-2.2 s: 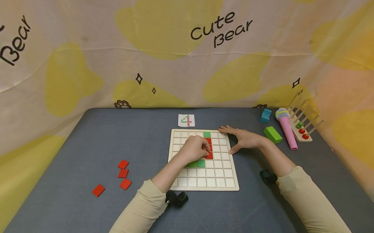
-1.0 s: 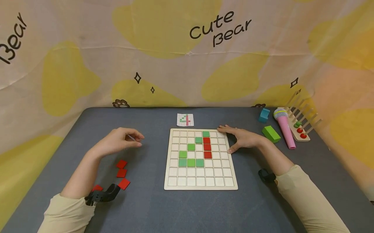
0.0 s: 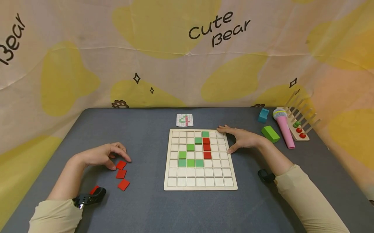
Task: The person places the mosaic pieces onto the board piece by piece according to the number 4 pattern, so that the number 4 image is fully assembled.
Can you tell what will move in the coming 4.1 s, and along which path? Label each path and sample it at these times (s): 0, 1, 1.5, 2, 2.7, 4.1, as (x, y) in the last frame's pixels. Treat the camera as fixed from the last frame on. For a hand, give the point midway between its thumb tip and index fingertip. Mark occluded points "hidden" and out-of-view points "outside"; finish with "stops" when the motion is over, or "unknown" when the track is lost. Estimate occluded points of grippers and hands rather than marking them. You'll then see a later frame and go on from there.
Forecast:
red square mosaic tile: (121, 165) (123, 158) (137, 152) (166, 147) (203, 154) (209, 163)
left hand: (119, 166) (121, 160) (136, 151) (165, 147) (201, 154) (206, 162)

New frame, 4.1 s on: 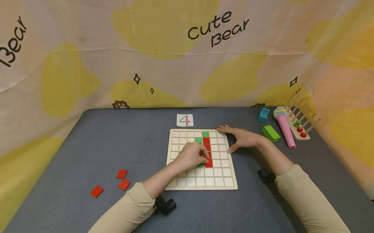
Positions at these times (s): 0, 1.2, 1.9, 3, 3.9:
red square mosaic tile: (122, 174) (122, 174) (122, 174) (121, 174) (131, 165)
left hand: (206, 162) (174, 142) (125, 163) (119, 175) (129, 164)

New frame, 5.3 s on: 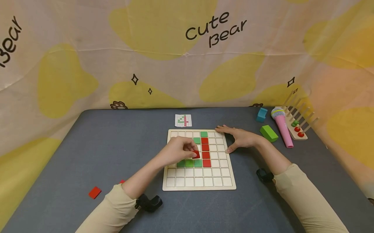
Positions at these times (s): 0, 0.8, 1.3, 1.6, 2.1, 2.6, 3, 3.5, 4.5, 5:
red square mosaic tile: (196, 155) (207, 171) stops
left hand: (194, 155) (205, 169) (206, 171) (206, 171) (203, 169) (179, 153) (144, 157) (122, 181) (122, 189) (123, 182)

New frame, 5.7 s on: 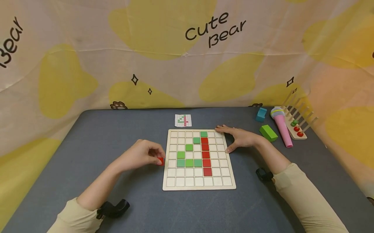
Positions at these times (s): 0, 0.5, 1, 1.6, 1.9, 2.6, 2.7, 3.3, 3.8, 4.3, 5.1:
red square mosaic tile: (161, 161) (189, 160) (205, 170) (210, 180) stops
left hand: (160, 162) (190, 161) (204, 170) (207, 178) (208, 180) (206, 180) (206, 181) (206, 177) (186, 162) (143, 157) (99, 184)

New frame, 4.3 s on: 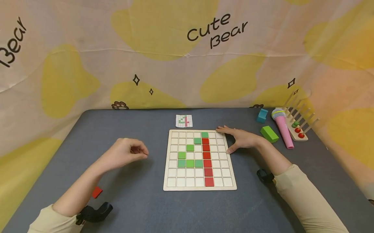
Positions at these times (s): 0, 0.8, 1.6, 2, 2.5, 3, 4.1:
red square mosaic tile: (97, 192) (97, 192) (99, 190) (102, 182) (125, 166) (154, 156) (209, 162)
left hand: (144, 157) (100, 183) (96, 191) (100, 182) (124, 166) (153, 157) (209, 160)

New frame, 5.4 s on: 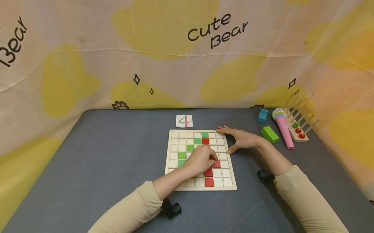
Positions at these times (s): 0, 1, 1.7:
left hand: (215, 161) (161, 131) unknown

